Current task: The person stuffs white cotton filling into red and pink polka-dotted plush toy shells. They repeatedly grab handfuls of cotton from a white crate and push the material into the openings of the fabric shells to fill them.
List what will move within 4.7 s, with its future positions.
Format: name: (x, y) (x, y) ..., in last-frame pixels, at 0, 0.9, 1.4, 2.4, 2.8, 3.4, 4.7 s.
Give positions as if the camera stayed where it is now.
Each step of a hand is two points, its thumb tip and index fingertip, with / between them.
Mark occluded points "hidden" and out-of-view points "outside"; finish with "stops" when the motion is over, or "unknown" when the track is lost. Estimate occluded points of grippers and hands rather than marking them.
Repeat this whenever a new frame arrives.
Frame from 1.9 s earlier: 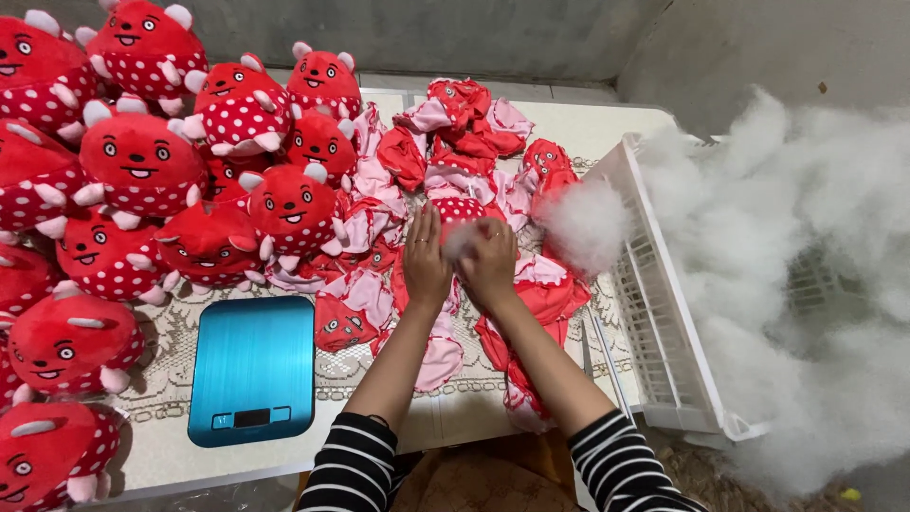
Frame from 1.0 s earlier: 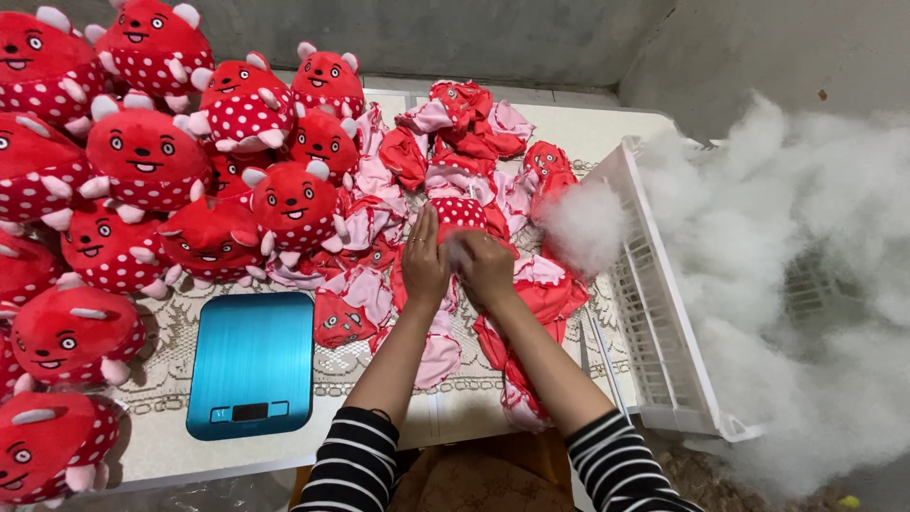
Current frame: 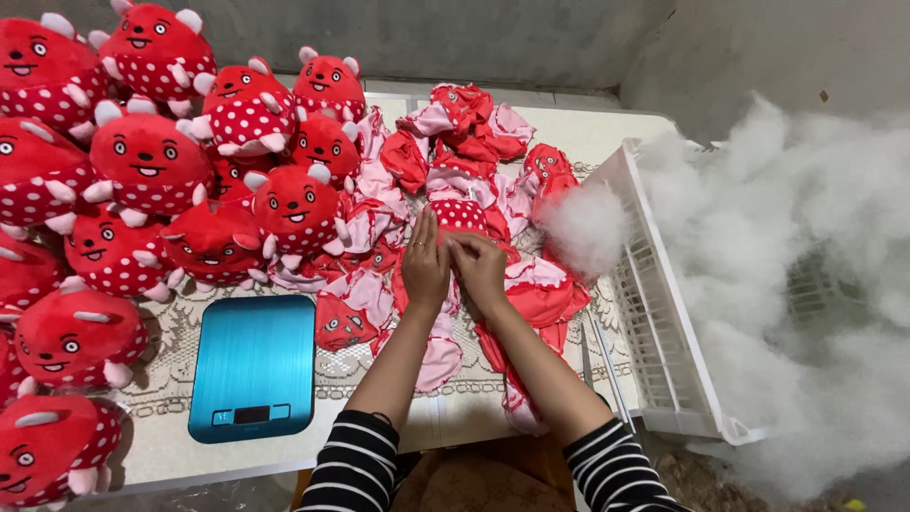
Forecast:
red polka-dot plush shell: (459, 220) (450, 222) (440, 220) (440, 213) (454, 214) (452, 213) (449, 223)
left hand: (442, 241)/(434, 213) (447, 245)/(443, 216) (441, 248)/(441, 218) (440, 243)/(444, 215) (443, 237)/(425, 192) (446, 236)/(446, 208) (452, 251)/(430, 208)
right hand: (445, 242)/(447, 238) (462, 247)/(453, 192) (456, 223)/(440, 184) (445, 208)/(443, 193) (454, 263)/(461, 218) (460, 231)/(453, 219) (453, 239)/(452, 223)

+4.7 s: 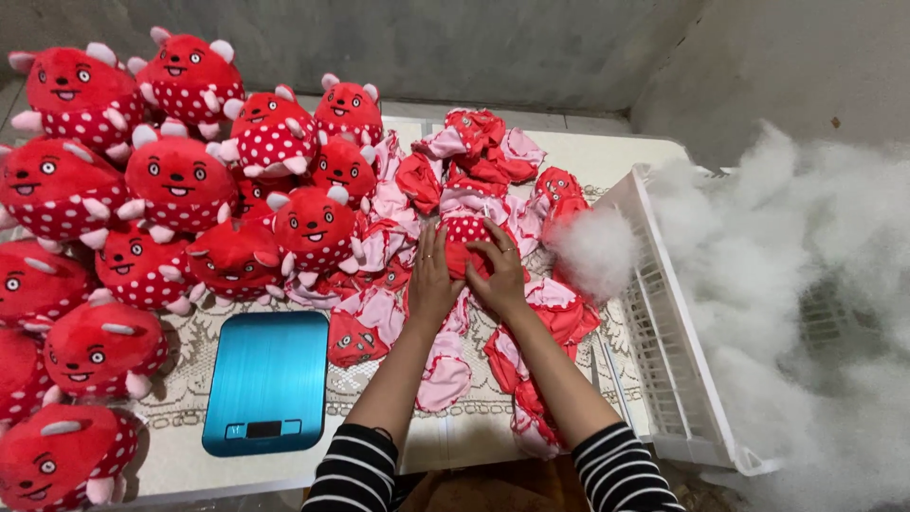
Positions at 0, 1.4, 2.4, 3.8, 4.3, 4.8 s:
left hand: (465, 270)/(446, 228) (439, 271)/(440, 234) (443, 272)/(442, 235) (454, 263)/(452, 228) (459, 263)/(464, 251) (455, 268)/(463, 249)
right hand: (467, 259)/(467, 243) (448, 236)/(437, 197) (460, 229)/(445, 207) (472, 284)/(470, 232) (481, 258)/(469, 243) (467, 267)/(460, 235)

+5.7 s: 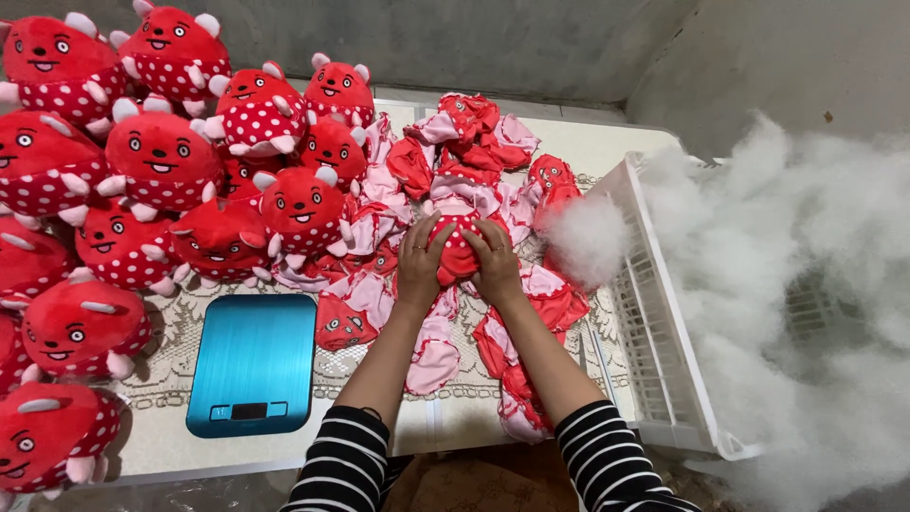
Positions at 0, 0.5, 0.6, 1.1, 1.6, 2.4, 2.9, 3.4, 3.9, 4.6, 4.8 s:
large white cotton clump: (586, 239) (586, 239) (586, 239) (586, 239) (586, 239) (561, 243) (572, 245) (563, 245) (578, 244) (574, 234) (584, 244)
small white cotton tuft: hidden hidden hidden hidden hidden hidden hidden hidden (540, 246) (508, 239) (503, 238)
left hand: (445, 245)/(453, 222) (452, 252)/(461, 223) (457, 255)/(465, 224) (462, 257)/(461, 231) (460, 253)/(462, 245) (536, 247)/(545, 231) (550, 243)/(568, 216) (542, 242)/(543, 236) (529, 242)/(529, 239) (509, 245)/(499, 223) (499, 244)/(495, 224)
right hand: (466, 254)/(463, 230) (468, 247)/(467, 226) (463, 248)/(470, 223) (464, 253)/(462, 231) (470, 246)/(477, 239) (536, 272)/(544, 210) (561, 239)/(566, 239) (551, 238)/(549, 232) (579, 240)/(581, 234) (538, 238)/(543, 215) (521, 230)/(519, 201)

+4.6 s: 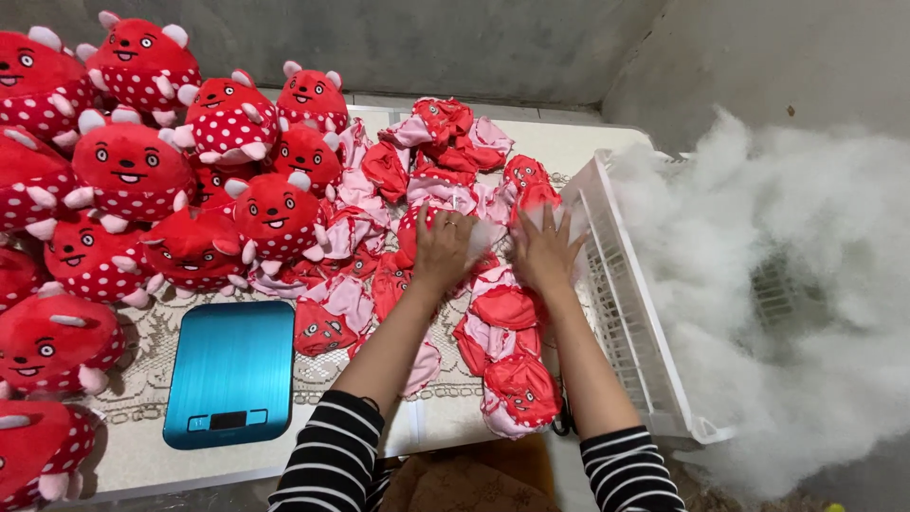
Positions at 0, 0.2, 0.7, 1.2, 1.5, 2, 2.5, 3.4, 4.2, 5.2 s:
red polka-dot plush shell: (417, 236) (417, 236) (443, 239) (436, 229) (436, 229) (425, 227) (437, 229) (428, 223) stops
small white cotton tuft: (482, 238) (478, 237) (471, 224) (432, 248) (433, 256) hidden hidden hidden hidden hidden
left hand: (483, 243)/(472, 222) (474, 242)/(469, 223) (454, 259)/(445, 210) (430, 256)/(418, 211) (421, 250)/(417, 218) (427, 245)/(424, 219) (425, 245)/(420, 220) (423, 245)/(420, 220) (418, 249)/(421, 219) (410, 253)/(418, 220)
right hand: (512, 235)/(517, 213) (494, 227)/(489, 199) (464, 235)/(463, 210) (440, 255)/(425, 234) (432, 264)/(436, 262) (439, 227)/(433, 198) (441, 281)/(430, 249) (432, 249)/(432, 197) (440, 249)/(408, 194) (430, 226)/(419, 194)

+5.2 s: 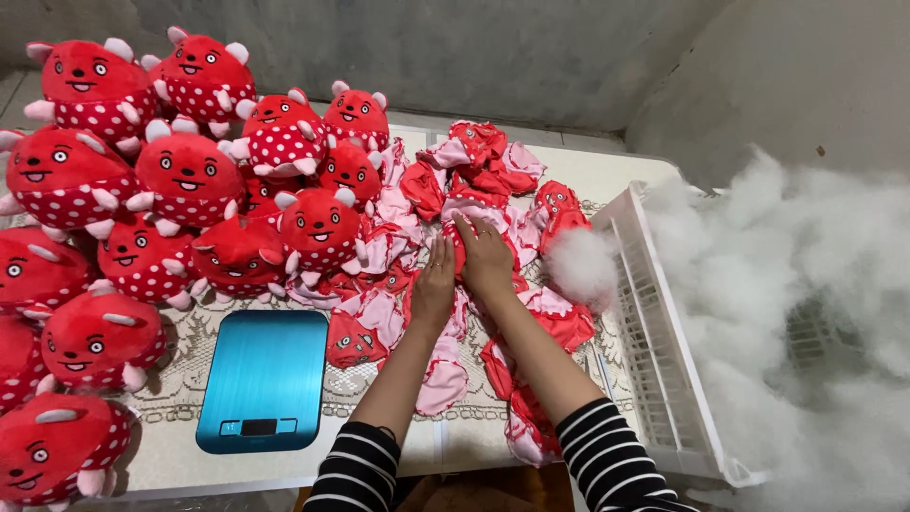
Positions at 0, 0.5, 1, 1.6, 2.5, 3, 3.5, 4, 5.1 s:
left hand: (440, 270)/(451, 239) (447, 264)/(458, 238) (450, 271)/(456, 237) (451, 271)/(457, 239) (454, 271)/(462, 240) (452, 268)/(460, 241) (443, 269)/(458, 239) (464, 272)/(456, 235) (448, 270)/(458, 240)
right hand: (461, 245)/(454, 214) (468, 264)/(450, 221) (475, 250)/(455, 220) (474, 261)/(461, 232) (484, 261)/(477, 220) (479, 248)/(469, 219) (468, 280)/(482, 235) (471, 264)/(471, 256) (479, 256)/(460, 213)

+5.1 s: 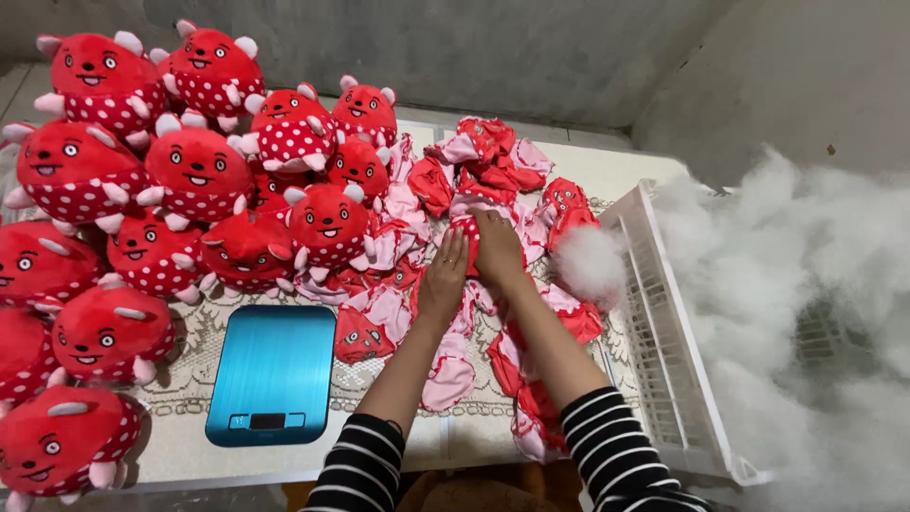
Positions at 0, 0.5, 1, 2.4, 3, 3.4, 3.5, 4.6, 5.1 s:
large white cotton clump: (590, 265) (590, 265) (590, 265) (590, 265) (590, 265) (591, 264) (585, 257) (570, 278) (566, 271)
left hand: (457, 267)/(467, 237) (468, 271)/(462, 238) (466, 270)/(476, 237) (469, 266)/(474, 240) (471, 273)/(483, 248) (512, 273)/(525, 237) (540, 274)/(557, 240) (560, 268)/(561, 263) (547, 262)/(546, 259)
right hand: (488, 253)/(469, 210) (472, 250)/(461, 218) (487, 264)/(477, 228) (481, 265)/(479, 251) (486, 267)/(481, 249) (553, 263)/(567, 222) (565, 275)/(595, 227) (555, 299)/(566, 232) (563, 259)/(561, 254)

